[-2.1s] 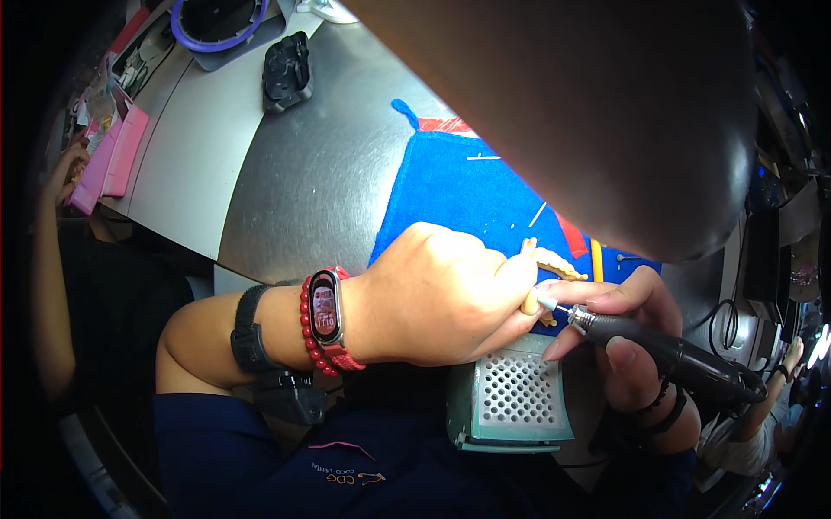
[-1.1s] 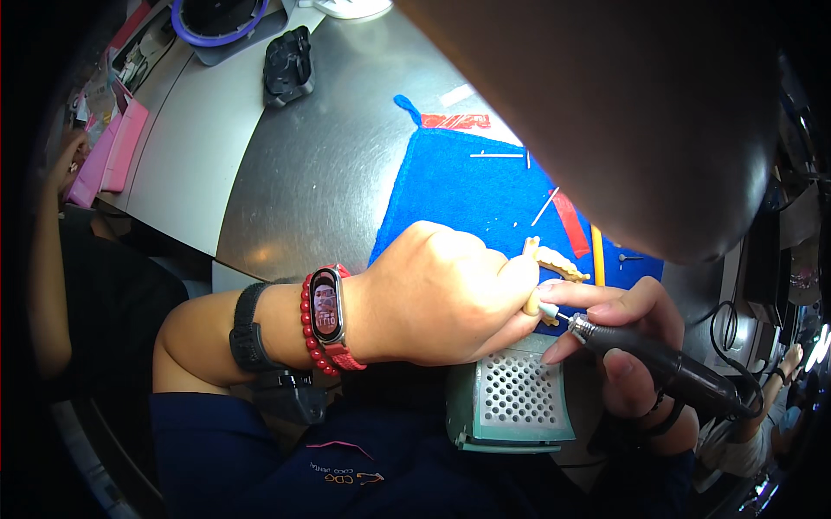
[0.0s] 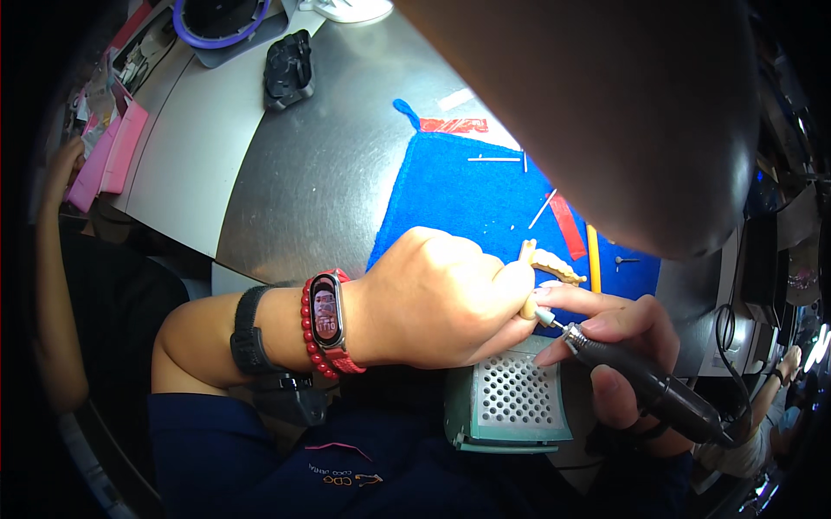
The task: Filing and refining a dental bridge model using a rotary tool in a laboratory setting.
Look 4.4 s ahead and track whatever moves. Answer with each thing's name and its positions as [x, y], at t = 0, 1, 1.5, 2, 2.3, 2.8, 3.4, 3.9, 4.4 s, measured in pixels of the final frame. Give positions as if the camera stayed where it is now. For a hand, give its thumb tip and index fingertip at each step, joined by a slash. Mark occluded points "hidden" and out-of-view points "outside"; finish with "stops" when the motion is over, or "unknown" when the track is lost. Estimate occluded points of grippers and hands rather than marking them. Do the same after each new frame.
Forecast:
black rotary handpiece: [645, 381] [661, 358] [659, 357] [658, 357] [661, 358] [661, 361] [659, 368] [649, 343] [641, 338]
left hand: [521, 315]/[506, 284] [530, 316]/[509, 289] [525, 318]/[511, 283] [527, 320]/[511, 286] [525, 318]/[510, 288] [521, 319]/[507, 291] [524, 320]/[509, 292] [535, 333]/[516, 300] [524, 318]/[509, 307]
right hand: [597, 384]/[593, 330] [615, 357]/[601, 310] [615, 356]/[599, 307] [614, 358]/[598, 311] [615, 360]/[601, 313] [614, 363]/[601, 314] [614, 369]/[599, 320] [589, 327]/[608, 263] [543, 340]/[586, 252]

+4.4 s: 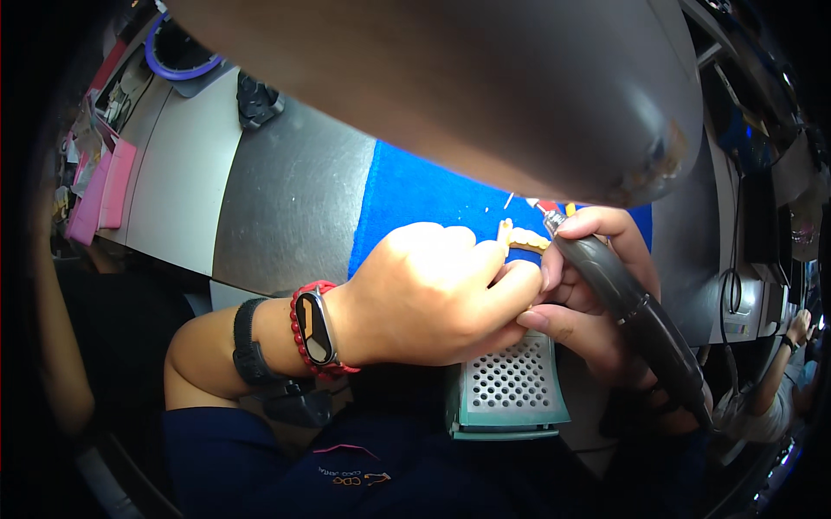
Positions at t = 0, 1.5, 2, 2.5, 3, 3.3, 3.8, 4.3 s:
black rotary handpiece: [630, 308] [627, 376] [652, 358] [603, 275] [621, 273] [634, 321] [667, 320] [656, 314]
left hand: [509, 301]/[489, 291] [507, 297]/[476, 284] [531, 306]/[518, 261] [530, 283]/[530, 252] [538, 316]/[555, 283] [510, 293]/[502, 270] [508, 287]/[492, 268] [506, 289]/[497, 263]
right hand: [527, 321]/[558, 225] [561, 379]/[567, 327] [615, 342]/[611, 288] [554, 278]/[564, 235] [560, 290]/[569, 240] [543, 301]/[558, 236] [621, 314]/[583, 275] [623, 307]/[588, 270]

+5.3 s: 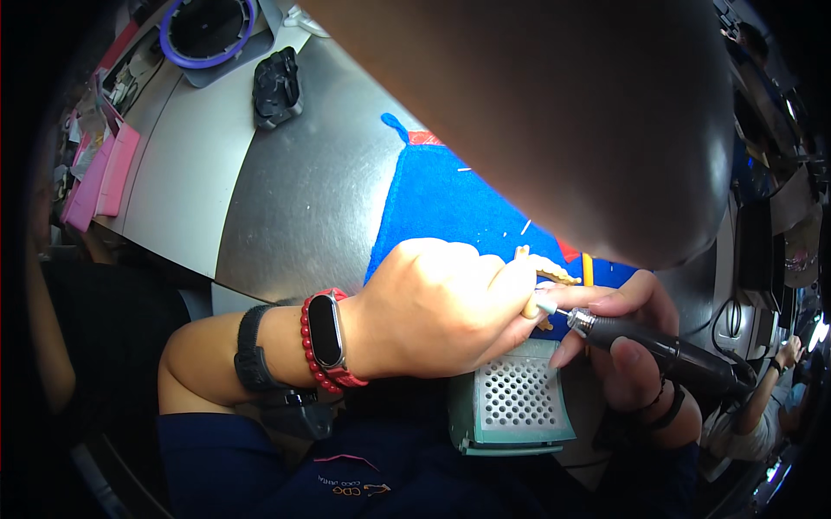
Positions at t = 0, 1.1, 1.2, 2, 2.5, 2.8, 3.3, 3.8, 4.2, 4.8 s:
black rotary handpiece: [660, 350] [631, 349] [631, 348] [646, 329] [631, 326] [646, 309] [668, 353] [635, 346] [644, 312] [662, 365]
left hand: [526, 311]/[515, 278] [519, 319]/[507, 300] [517, 319]/[507, 300] [518, 303]/[496, 301] [516, 306]/[500, 296] [521, 310]/[509, 300] [528, 304]/[493, 308] [519, 309]/[495, 313] [515, 309]/[500, 304] [517, 307]/[494, 305]
right hand: [622, 352]/[600, 307] [533, 333]/[571, 264] [527, 334]/[565, 260] [567, 317]/[590, 247] [542, 321]/[569, 242] [547, 315]/[568, 233] [663, 354]/[605, 310] [539, 330]/[586, 256] [548, 320]/[564, 237] [641, 374]/[614, 309]

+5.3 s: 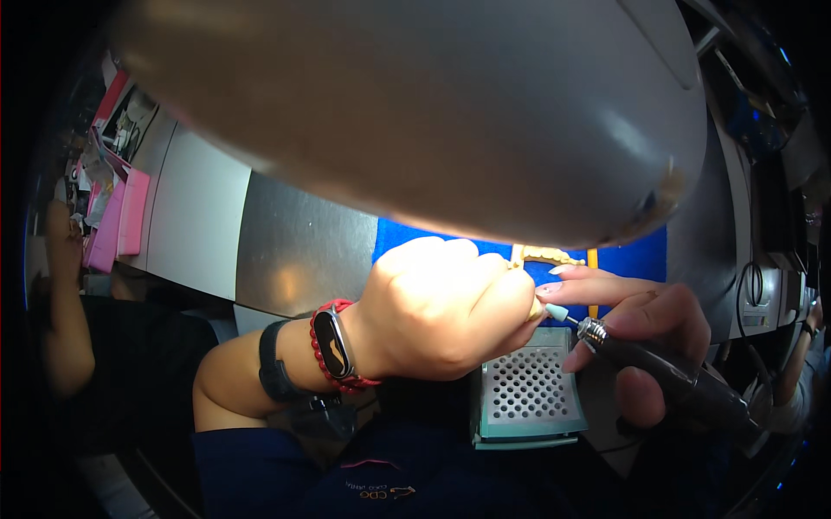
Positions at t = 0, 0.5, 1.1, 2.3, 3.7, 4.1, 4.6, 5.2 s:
black rotary handpiece: [666, 376] [649, 378] [639, 383] [631, 371] [654, 365] [651, 369] [660, 365] [668, 352]
small tooth-colored dental piece: [536, 308] [534, 309] [529, 302] [530, 290] [532, 303] stops
left hand: [515, 309]/[492, 301] [515, 307]/[491, 302] [517, 303]/[493, 293] [520, 302]/[512, 264] [513, 301]/[509, 288] [522, 298]/[516, 283] [524, 301]/[517, 284] [526, 307]/[511, 288]
right hand: [616, 386]/[619, 324] [593, 395]/[606, 331] [577, 397]/[580, 339] [577, 382]/[587, 322] [600, 382]/[601, 310] [586, 375]/[596, 316] [609, 377]/[607, 313] [627, 364]/[610, 305]

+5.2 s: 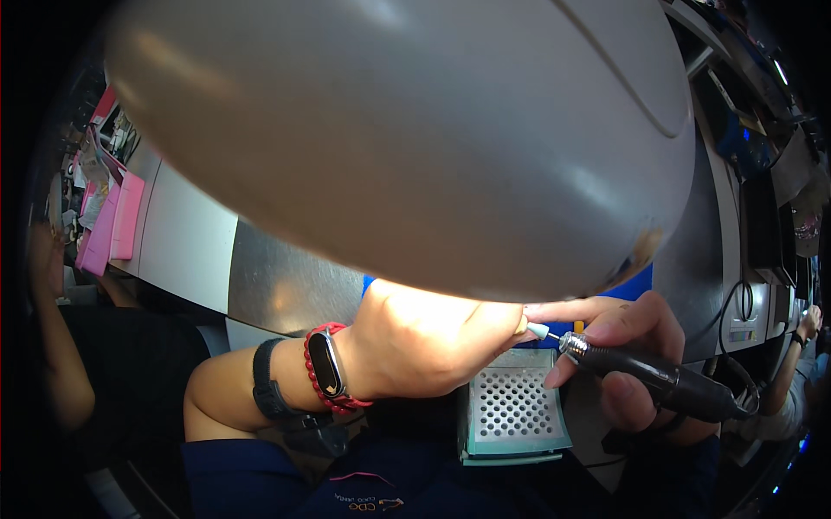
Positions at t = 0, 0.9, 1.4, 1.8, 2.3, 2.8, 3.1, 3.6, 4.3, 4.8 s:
black rotary handpiece: [649, 376] [636, 387] [642, 348] [647, 324] [653, 357] [640, 376] stops
left hand: [512, 331]/[498, 313] [510, 326]/[491, 313] [521, 325]/[496, 314] [515, 329]/[498, 317] [511, 322]/[483, 316] [512, 327]/[485, 314] [515, 330]/[490, 308] [517, 333]/[495, 303] [517, 333]/[500, 293] [516, 336]/[491, 314]
right hand: [609, 388]/[593, 331] [575, 399]/[582, 346] [547, 327]/[566, 270] [534, 338]/[542, 265] [624, 372]/[581, 319] [600, 394]/[590, 324] [592, 401]/[585, 333] [592, 389]/[581, 336] [598, 379]/[583, 327] [594, 381]/[583, 329]

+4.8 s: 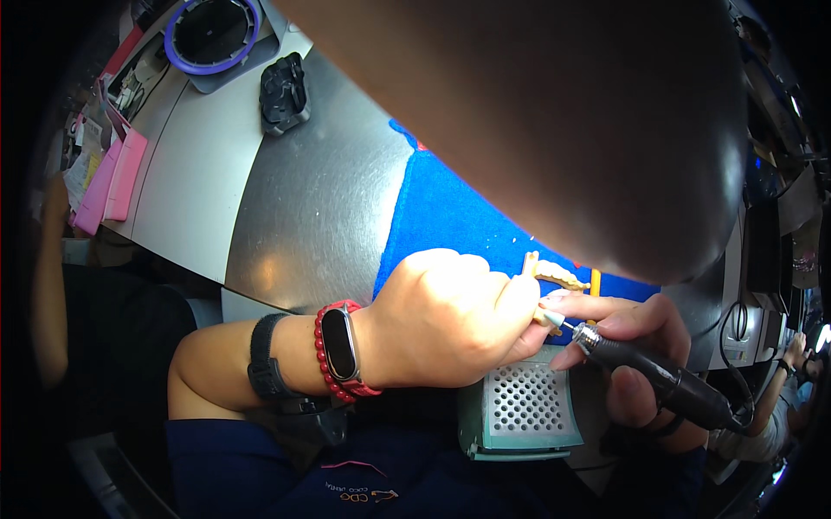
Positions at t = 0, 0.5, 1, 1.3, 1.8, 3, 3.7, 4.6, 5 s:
black rotary handpiece: [654, 375] [652, 376] [653, 379] [657, 371] [657, 382] [665, 367] [659, 339] [659, 375] [653, 386]
left hand: [533, 330]/[510, 306] [532, 330]/[505, 309] [533, 326]/[502, 309] [536, 322]/[503, 312] [531, 328]/[511, 299] [537, 324]/[519, 295] [523, 320]/[510, 311] stops
right hand: [615, 379]/[606, 328] [618, 385]/[607, 327] [621, 387]/[609, 327] [628, 373]/[611, 323] [619, 393]/[606, 337] [622, 380]/[609, 327] [581, 335]/[596, 261] [631, 387]/[618, 322] [611, 389]/[609, 333]

